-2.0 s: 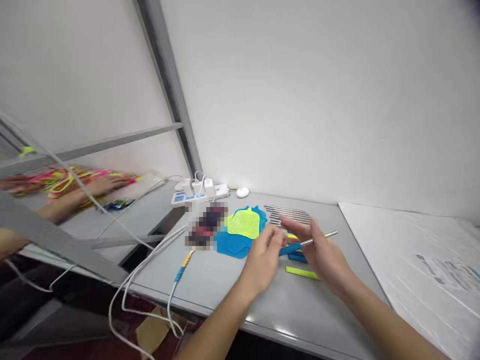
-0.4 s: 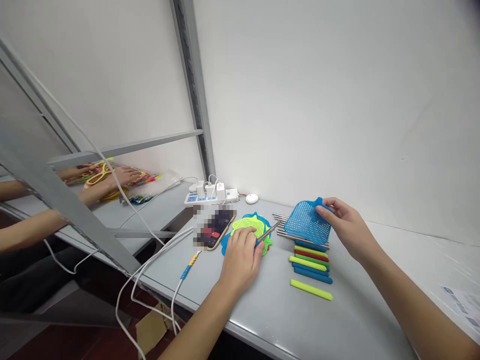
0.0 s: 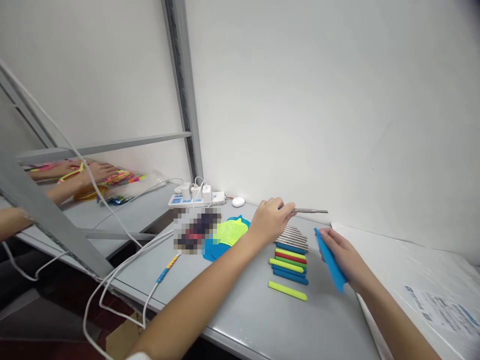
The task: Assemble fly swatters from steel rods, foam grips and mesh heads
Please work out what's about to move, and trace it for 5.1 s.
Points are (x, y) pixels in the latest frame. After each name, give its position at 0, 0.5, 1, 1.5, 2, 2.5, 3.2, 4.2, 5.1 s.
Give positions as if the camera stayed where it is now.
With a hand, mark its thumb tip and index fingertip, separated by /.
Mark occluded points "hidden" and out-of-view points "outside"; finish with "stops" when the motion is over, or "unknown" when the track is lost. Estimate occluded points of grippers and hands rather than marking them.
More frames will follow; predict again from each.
telescopic steel rod with blue foam grip: (299, 210) (281, 240) (288, 245) (285, 244) stops
blue mesh swatter head: (330, 260) (333, 289) (325, 287) (323, 290) (324, 293) (322, 287) (327, 282) stops
left hand: (293, 216)/(291, 213) (277, 237)/(274, 237) (282, 243)/(279, 243) stops
right hand: (321, 235)/(316, 240) (310, 258)/(322, 266) (304, 278)/(320, 265) (303, 267)/(313, 269) (304, 271)/(311, 271) (307, 268)/(315, 268) (310, 264)/(319, 264) stops

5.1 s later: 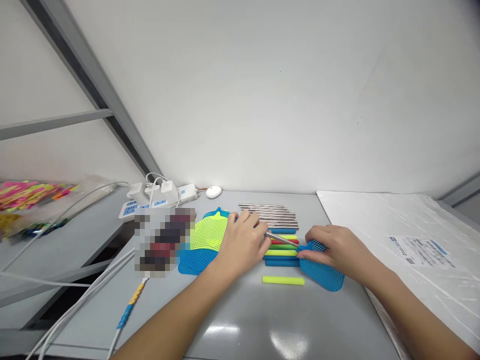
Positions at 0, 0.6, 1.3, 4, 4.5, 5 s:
telescopic steel rod with blue foam grip: (271, 235) (274, 237) (275, 239) (241, 213) (242, 218) (244, 220)
blue mesh swatter head: (322, 266) (327, 270) (333, 275) hidden hidden (310, 218)
left hand: (266, 234)/(263, 235) (280, 243)/(268, 234) (282, 244)/(268, 238) (250, 212)/(249, 215) (254, 215)/(250, 222) (258, 219)/(251, 222)
right hand: (301, 253)/(311, 247) (305, 248)/(315, 250) (307, 234)/(326, 250) unknown

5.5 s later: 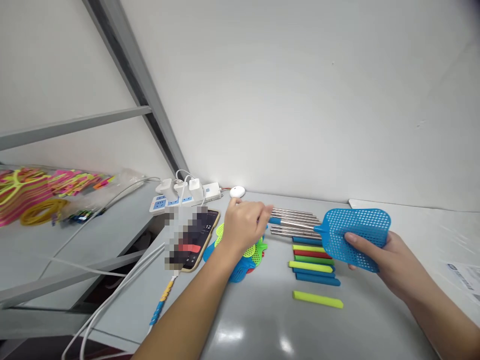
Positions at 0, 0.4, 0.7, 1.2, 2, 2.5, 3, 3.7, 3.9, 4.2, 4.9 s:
telescopic steel rod with blue foam grip: (283, 222) (286, 226) (289, 227) (285, 212) (388, 294) (344, 270) (336, 254) (325, 241) (322, 246) (323, 255) (324, 247)
blue mesh swatter head: (355, 237) (351, 234) (357, 233) (354, 205) (337, 201) (296, 233) (284, 226) (257, 204) (251, 211) (241, 224) (231, 224)
left hand: (269, 208)/(262, 220) (272, 210)/(262, 230) (274, 211)/(263, 230) (272, 208)/(269, 212) (354, 249)/(356, 268) (344, 248)/(365, 256) (319, 240)/(317, 248) (287, 214)/(286, 228) (284, 218)/(286, 235) (321, 250)/(311, 273) (303, 233)/(294, 252)
right hand: (345, 236)/(344, 243) (344, 232)/(342, 234) (348, 232)/(344, 234) (378, 211)/(355, 219) (354, 236)/(370, 264) (335, 266)/(330, 275) (329, 254)/(334, 263) (333, 249)/(348, 265) (328, 253)/(342, 268) (326, 259)/(337, 270) (328, 250)/(329, 259)

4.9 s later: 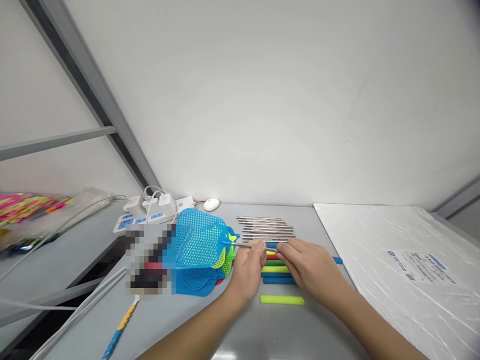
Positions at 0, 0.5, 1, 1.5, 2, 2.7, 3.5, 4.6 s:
telescopic steel rod with blue foam grip: (281, 251) (280, 250) (275, 257) (271, 249) (269, 246) (264, 246) (257, 246) (242, 237)
blue mesh swatter head: (195, 239) (178, 232) (171, 243) (159, 234) (155, 231) (150, 231) (121, 234) (92, 225)
left hand: (263, 240)/(255, 259) (252, 237)/(247, 259) (273, 249)/(266, 268) (261, 237)/(254, 259) (261, 238)/(254, 260) (267, 238)/(262, 261) (267, 239)/(261, 263) (251, 228)/(242, 248)
right hand: (285, 253)/(287, 262) (286, 253)/(285, 258) (281, 259)/(280, 261) (285, 253)/(288, 260) (286, 250)/(288, 256) (280, 250)/(287, 259) (286, 250)/(292, 257) (291, 243)/(299, 250)

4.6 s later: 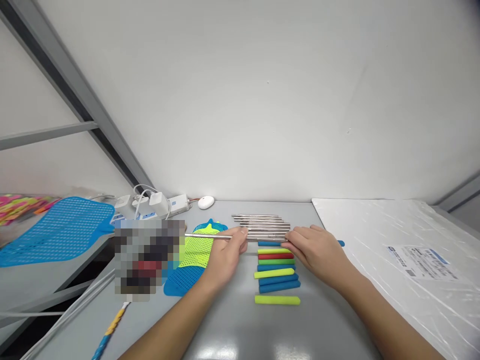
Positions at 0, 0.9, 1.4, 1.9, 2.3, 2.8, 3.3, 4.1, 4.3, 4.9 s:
telescopic steel rod with blue foam grip: (234, 237) (223, 253) (218, 242) (215, 231) (201, 260) (199, 241) (215, 240) (249, 230) (263, 241) (299, 230)
blue mesh swatter head: (60, 231) (37, 260) (28, 245) (32, 229) outside (6, 247) outside (46, 242) (65, 246) (133, 235)
left hand: (244, 227)/(234, 249) (262, 242)/(258, 268) (253, 231)/(242, 253) (233, 219)/(228, 242) (260, 240)/(255, 267) (248, 227)/(238, 251) (247, 228)/(238, 249) (229, 217)/(226, 238) (243, 225)/(241, 247) (220, 214)/(219, 236)
right hand: (286, 243)/(295, 249) (276, 256)/(279, 252) (284, 244)/(292, 250) (303, 231)/(307, 234) (282, 249)/(288, 252) (306, 230)/(323, 240) (302, 233)/(311, 241) (316, 222)/(326, 234) (298, 237)/(302, 246) (316, 223)/(330, 238)

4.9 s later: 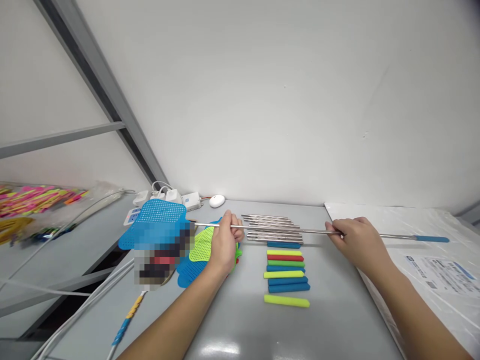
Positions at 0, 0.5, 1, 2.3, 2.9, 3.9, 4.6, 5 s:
telescopic steel rod with blue foam grip: (311, 231) (339, 248) (348, 239) (341, 249) (340, 242) (352, 264) (314, 240) (319, 245)
blue mesh swatter head: (155, 226) (174, 229) (192, 229) (188, 227) (189, 231) (217, 239) (188, 229) (189, 230)
left hand: (233, 211)/(232, 232) (248, 220)/(250, 243) (216, 216)/(226, 232) (213, 217)/(229, 226) (217, 218)/(232, 227) (247, 230)/(270, 243) (211, 216)/(224, 216) (213, 218)/(225, 216)
right hand: (329, 226)/(343, 242) (299, 246)/(312, 253) (315, 239)/(327, 245) (304, 246)/(312, 252) (315, 244)/(318, 244) (289, 255)/(299, 262) (308, 245)/(313, 244) (310, 247)/(317, 250)

